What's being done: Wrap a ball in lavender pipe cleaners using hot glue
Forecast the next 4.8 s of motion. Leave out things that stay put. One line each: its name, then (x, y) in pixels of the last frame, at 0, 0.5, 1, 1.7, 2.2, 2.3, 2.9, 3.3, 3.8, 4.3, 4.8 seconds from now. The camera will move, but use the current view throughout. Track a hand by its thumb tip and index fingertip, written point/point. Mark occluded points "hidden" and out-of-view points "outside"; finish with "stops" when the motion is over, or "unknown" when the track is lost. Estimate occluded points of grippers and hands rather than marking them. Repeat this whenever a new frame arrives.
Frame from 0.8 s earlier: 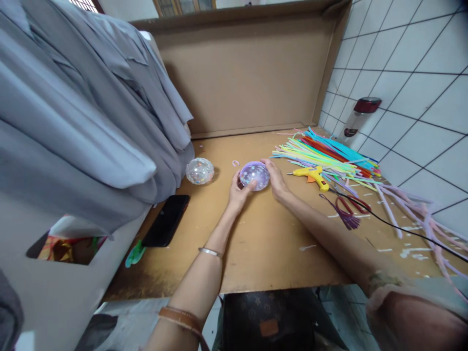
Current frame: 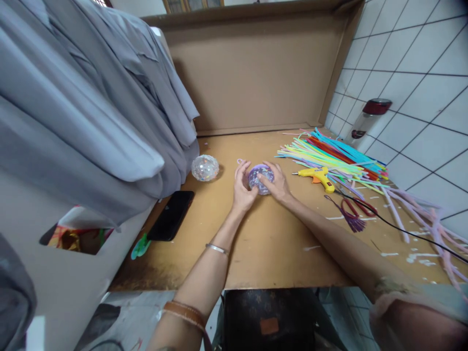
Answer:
left hand: (264, 183)/(249, 165) (264, 181)/(252, 167) (271, 188)/(256, 167) stops
right hand: (259, 173)/(262, 161) (274, 168)/(271, 164) (280, 165)/(276, 164) (283, 166)/(279, 164) (281, 170)/(278, 167) (281, 171)/(278, 168) (282, 169)/(279, 167) (280, 169)/(276, 165) (279, 168)/(274, 165) (280, 168)/(275, 164) (282, 166)/(278, 162)

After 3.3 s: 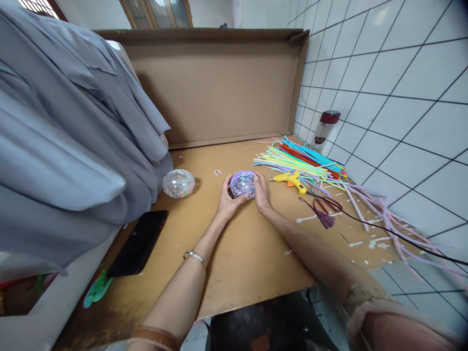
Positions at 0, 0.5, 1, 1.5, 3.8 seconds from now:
left hand: (249, 196)/(232, 174) (250, 194)/(234, 174) (251, 195)/(231, 172) (250, 195)/(230, 172) (224, 189)/(225, 187)
right hand: (255, 176)/(252, 173) (254, 176)/(250, 172) (256, 175)/(252, 172) (257, 174)/(254, 170) (309, 158)/(308, 157)

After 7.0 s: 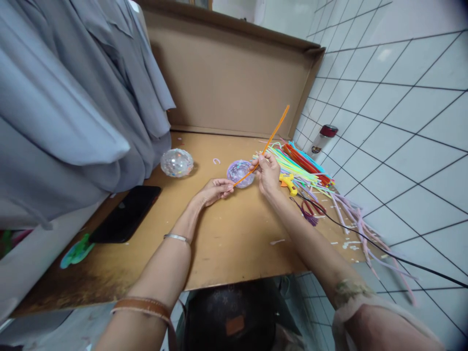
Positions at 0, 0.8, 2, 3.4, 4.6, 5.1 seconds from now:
orange pipe cleaner: (263, 154) (322, 168) (322, 169) hidden hidden hidden
left hand: (235, 189)/(234, 187) (232, 181)/(228, 183) (242, 182)/(238, 170) (247, 192)/(239, 168) stops
right hand: (257, 153)/(260, 158) (321, 168)/(317, 161) (314, 167)/(311, 162) (292, 164)/(291, 164) (250, 170)/(246, 173) (256, 178)/(252, 176)

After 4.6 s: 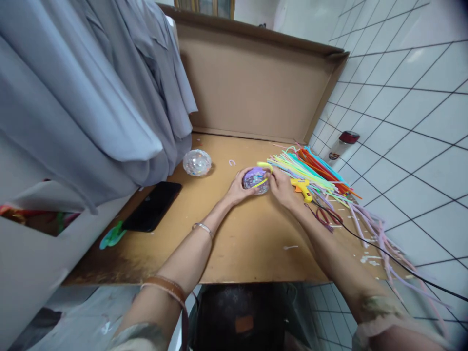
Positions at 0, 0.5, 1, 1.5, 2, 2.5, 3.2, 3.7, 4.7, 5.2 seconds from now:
yellow pipe cleaner: (269, 171) (271, 173) (277, 178) (287, 177) (284, 177) (283, 179) (271, 176) (269, 178) (263, 180) (262, 180)
left hand: (258, 190)/(253, 169) (259, 192)/(251, 169) (253, 189)/(246, 169) (253, 190)/(248, 170) (249, 192)/(247, 171) (251, 191)/(247, 169) (256, 185)/(247, 167) (249, 178)/(241, 165) (252, 181)/(245, 165) (252, 181)/(245, 165)
right hand: (266, 173)/(262, 176) (271, 182)/(266, 179) (269, 187)/(267, 179) (277, 184)/(276, 181) (278, 185)/(276, 182) (278, 184)/(276, 182) (270, 181)/(263, 176) (274, 186)/(266, 181) (268, 189)/(259, 183) (268, 188)/(260, 183)

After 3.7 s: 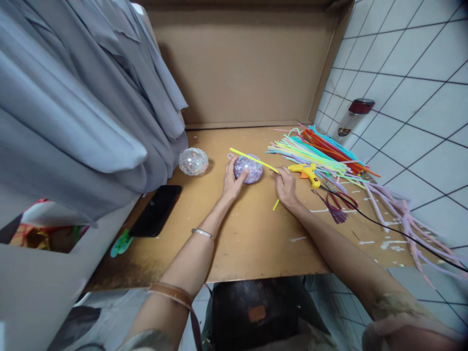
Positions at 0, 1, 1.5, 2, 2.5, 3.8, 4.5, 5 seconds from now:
yellow pipe cleaner: (271, 168) (263, 171) (263, 171) (261, 169) (239, 169) (248, 174) (256, 179) (258, 178)
left hand: (248, 170)/(239, 157) (251, 173)/(243, 157) (251, 173)/(243, 157) (246, 173)/(245, 170) (242, 166)/(241, 179) (253, 173)/(254, 176) (262, 179)/(259, 188) (263, 179)/(264, 184)
right hand: (277, 175)/(267, 171) (270, 179)/(260, 174) (270, 179)/(260, 174) (270, 180)/(259, 173) (263, 181)/(252, 174) (266, 181)/(270, 190) (267, 171)/(268, 181) (266, 171)/(266, 179)

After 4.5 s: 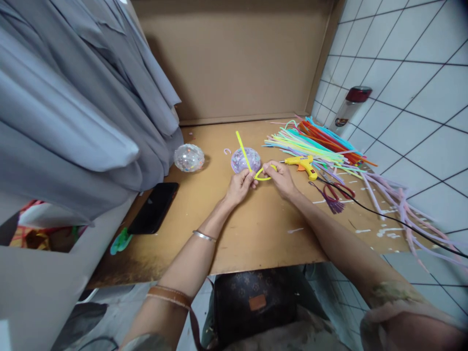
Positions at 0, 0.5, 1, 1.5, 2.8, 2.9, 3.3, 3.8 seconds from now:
yellow pipe cleaner: (252, 173) (254, 172) (248, 170) (244, 167) (257, 172) (261, 173) (255, 171) (256, 170)
left hand: (257, 172)/(255, 182) (259, 172)/(261, 177) (250, 164)/(252, 170) (247, 163)/(250, 160) (258, 175)/(263, 176) (260, 176)/(264, 180) (259, 171)/(259, 179) (260, 171)/(262, 176)
right hand: (262, 164)/(265, 175) (261, 164)/(262, 172) (271, 157)/(269, 166) (260, 170)/(253, 168) (256, 174)/(258, 166) (256, 173)/(258, 166) (256, 170)/(258, 167) (261, 165)/(262, 170)

